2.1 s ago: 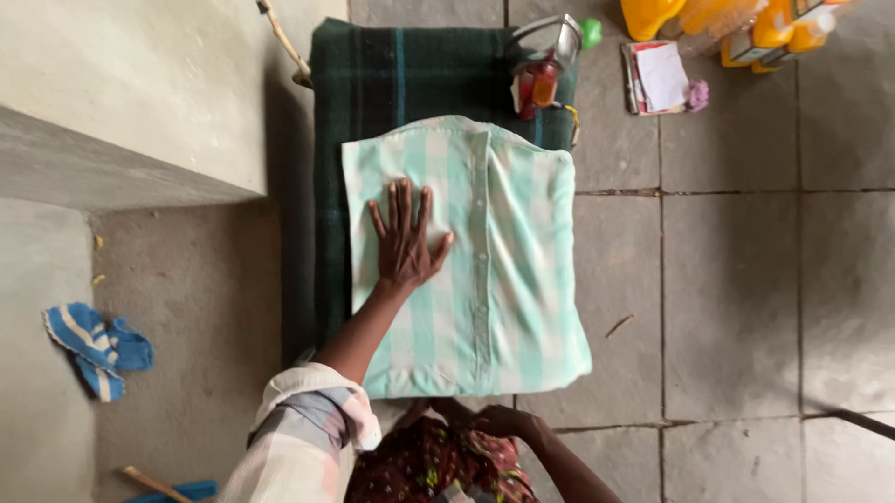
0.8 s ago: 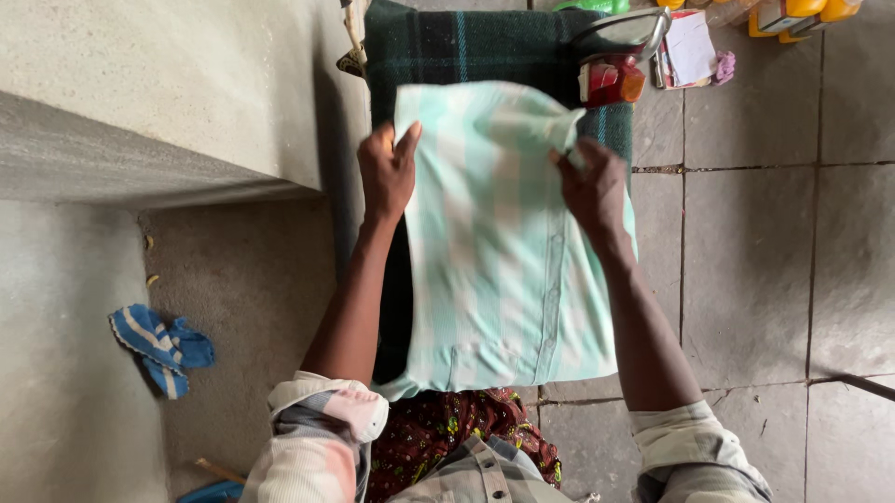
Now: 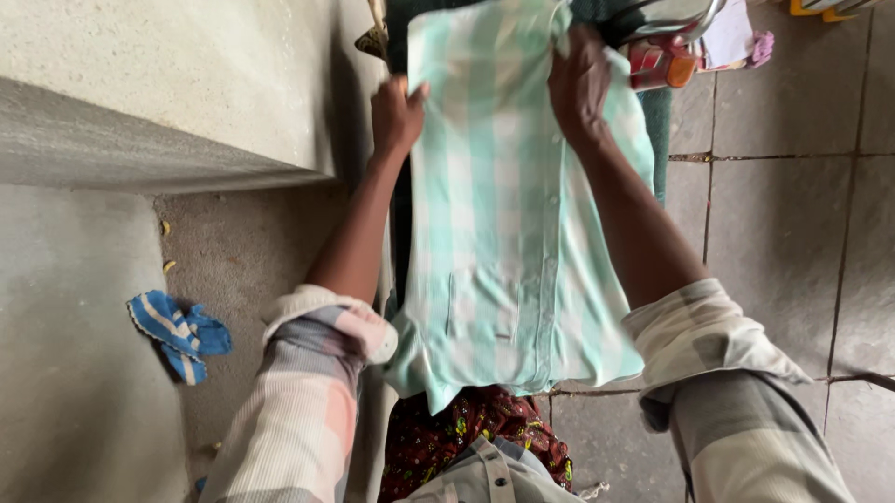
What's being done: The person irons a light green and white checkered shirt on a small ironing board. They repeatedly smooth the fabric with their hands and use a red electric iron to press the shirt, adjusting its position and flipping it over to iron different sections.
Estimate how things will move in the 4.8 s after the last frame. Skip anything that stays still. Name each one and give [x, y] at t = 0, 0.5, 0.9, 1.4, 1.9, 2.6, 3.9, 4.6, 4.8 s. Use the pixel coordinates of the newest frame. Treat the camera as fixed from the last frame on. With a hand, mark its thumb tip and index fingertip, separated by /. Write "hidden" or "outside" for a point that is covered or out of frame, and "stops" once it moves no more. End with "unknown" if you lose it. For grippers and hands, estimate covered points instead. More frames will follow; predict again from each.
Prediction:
light green and white checkered shirt: [510, 203] [514, 209] [520, 233] [525, 235] [532, 232] [517, 240] [512, 261] [524, 246] [523, 245]
red electric iron: [667, 42] [667, 42] [667, 42] [667, 42] [667, 42] [667, 42] [476, 292] [427, 282] [420, 286]
left hand: [431, 79]/[400, 99] [425, 155]/[404, 169] [437, 203]/[411, 222] [449, 196]/[417, 193] [417, 289]/[394, 278] [442, 331]/[403, 312] [425, 329]/[427, 301] [401, 309]/[381, 288] [382, 300]/[381, 296]
right hand: [553, 46]/[563, 34] [551, 147]/[578, 118] [564, 199]/[574, 205] [571, 175]/[597, 161] [523, 283]/[536, 247] [641, 95]/[679, 86] [474, 254]/[494, 258] [420, 247]/[441, 251] [413, 255]/[433, 256]

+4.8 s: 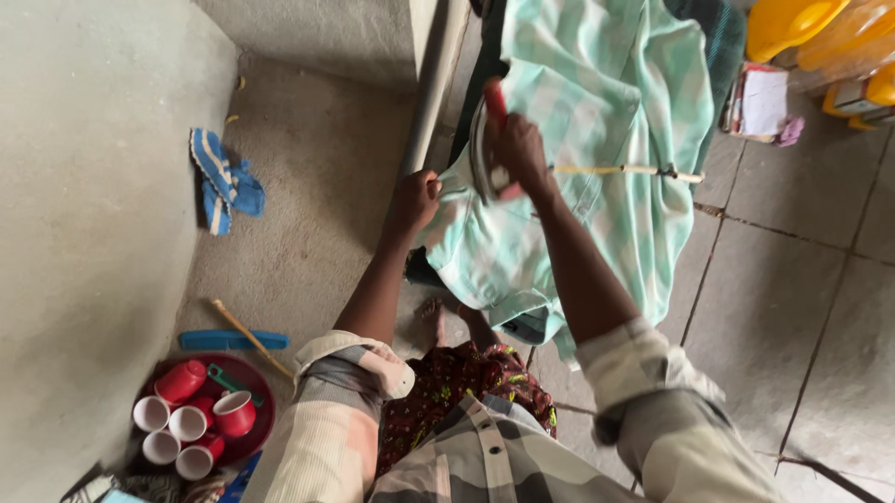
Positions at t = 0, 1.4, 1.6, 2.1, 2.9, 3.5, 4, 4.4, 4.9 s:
light green and white checkered shirt: [580, 151] [574, 166] [574, 166] [575, 184] [583, 179] [583, 163] [578, 168] [572, 163] [559, 160]
red electric iron: [495, 142] [573, 157] [557, 183] [499, 203] [485, 244] [500, 254] [521, 230] [622, 194] [762, 13]
left hand: [438, 181]/[436, 180] [514, 170]/[516, 133] [489, 171]/[494, 138] [444, 248]/[430, 264] [408, 224]/[401, 223] [443, 195]/[432, 179] [439, 208]/[434, 208] [433, 206]/[426, 200] [579, 161]/[571, 115]
right hand: [494, 120]/[505, 134] [578, 133]/[585, 151] [560, 156]/[568, 170] [499, 176]/[511, 190] [482, 220]/[495, 230] [503, 232]/[511, 241] [525, 208]/[530, 221] [636, 186]/[641, 190] [769, 5]/[792, 2]

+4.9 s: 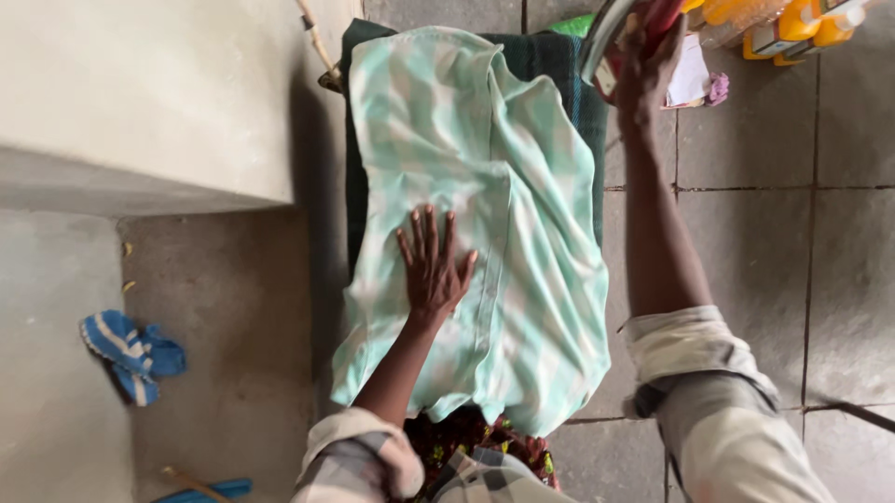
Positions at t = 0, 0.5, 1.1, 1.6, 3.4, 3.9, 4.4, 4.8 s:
light green and white checkered shirt: [475, 231] [475, 231] [475, 231] [469, 240] [525, 389] outside [452, 335] [472, 312]
red electric iron: [629, 39] [603, 69] [581, 128] stops
left hand: [475, 251]/[450, 210] [471, 248]/[448, 209] [458, 270]/[432, 227] [363, 291]/[351, 287] outside outside outside [508, 397]/[508, 364]
right hand: [634, 29]/[661, 15] [573, 110]/[604, 96] [565, 163]/[596, 146] [569, 348]/[577, 336] [408, 158]/[421, 158] unknown

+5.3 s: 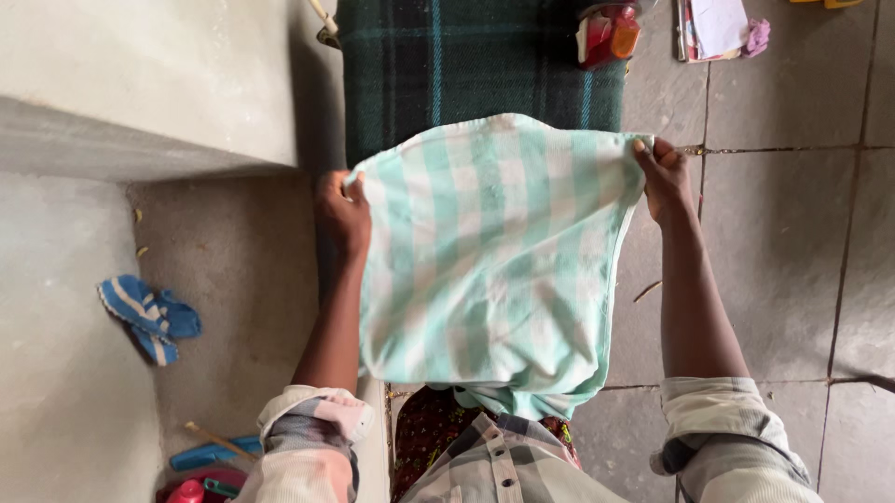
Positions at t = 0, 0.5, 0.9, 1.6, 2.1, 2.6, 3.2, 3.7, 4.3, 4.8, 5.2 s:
light green and white checkered shirt: [492, 258] [491, 223] [490, 213] [488, 215] stops
red electric iron: [610, 28] [610, 28] [610, 28] [610, 28] [610, 28] [610, 28] [610, 28] [610, 28] [610, 28] [633, 86] [540, 250]
left hand: [357, 172]/[347, 173] [341, 69]/[335, 68] [350, 98]/[336, 113] [372, 298]/[361, 305] [352, 310]/[340, 326] [350, 313]/[341, 318] [421, 132]/[392, 97] [495, 123]/[483, 78] [457, 165]/[431, 126] [485, 186]/[466, 142] [470, 194]/[446, 161]
right hand: [635, 144]/[631, 142] [636, 93]/[639, 88] [635, 85]/[634, 87] [586, 311]/[605, 286] [619, 315]/[625, 309] [612, 326]/[615, 320] [585, 159]/[606, 129] [552, 144]/[570, 106] [570, 76]/[613, 56] [641, 93]/[650, 91] [539, 240]/[552, 250]

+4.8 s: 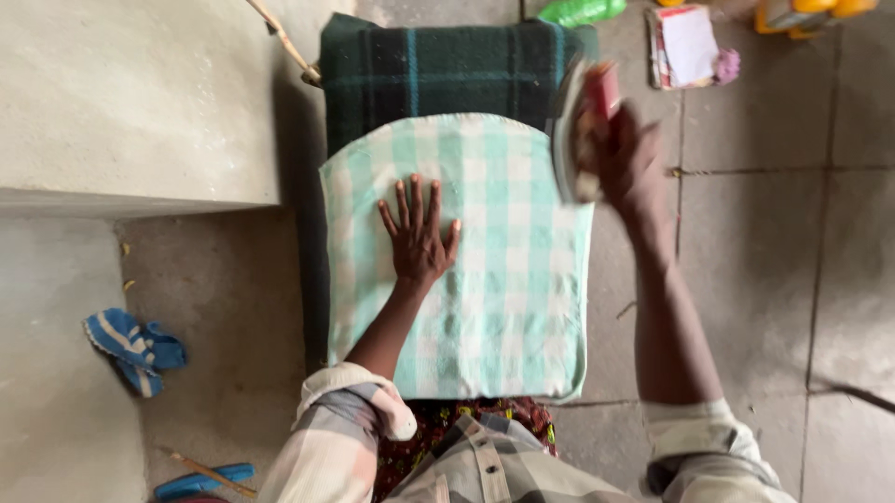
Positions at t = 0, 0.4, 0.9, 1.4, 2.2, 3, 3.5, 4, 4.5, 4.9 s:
red electric iron: [587, 133] [509, 284] [505, 196] [525, 206] [548, 236] [550, 231] [535, 294] [537, 281] [528, 225] [491, 255]
left hand: [456, 224]/[434, 183] [441, 234]/[415, 204] [435, 234]/[403, 206] [436, 232]/[405, 204] [436, 232]/[405, 207] [432, 237]/[400, 209] [511, 187]/[511, 145] [515, 178]/[510, 130] [494, 165]/[505, 130] [384, 241]/[374, 209]
right hand: [601, 132]/[610, 128] [509, 278]/[523, 286] [502, 173]/[516, 187] [521, 182]/[538, 193] [551, 217]/[561, 228] [559, 212]/[566, 230] [539, 279]/[551, 292] [538, 269]/[551, 280] [534, 209]/[547, 218] [490, 244]/[504, 253]

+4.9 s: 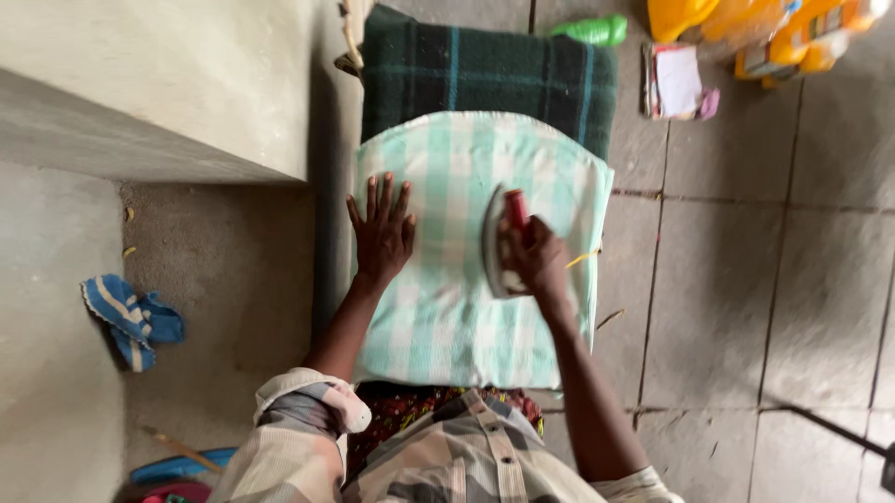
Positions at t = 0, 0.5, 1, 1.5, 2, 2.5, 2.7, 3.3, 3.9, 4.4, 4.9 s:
red electric iron: [509, 242] [443, 193] [442, 251] [456, 273] [454, 272] [414, 239] [406, 193] [387, 296] [445, 216] [452, 279] [588, 99]
left hand: [410, 216]/[405, 184] [392, 221]/[389, 190] [383, 220]/[389, 187] [469, 165]/[473, 121] [469, 163]/[470, 117] [364, 256]/[340, 226] [370, 284]/[364, 296] [345, 284]/[357, 291] [371, 248]/[367, 229] [383, 202]/[389, 173] [503, 195]/[480, 155]
right hand: [513, 228]/[524, 238] [443, 170]/[457, 181] [435, 234]/[457, 236] [448, 265]/[465, 259] [446, 264]/[461, 263] [409, 227]/[425, 223] [396, 166]/[413, 173] [378, 281]/[394, 276] [440, 194]/[458, 202] [446, 260]/[465, 244] [602, 85]/[606, 83]

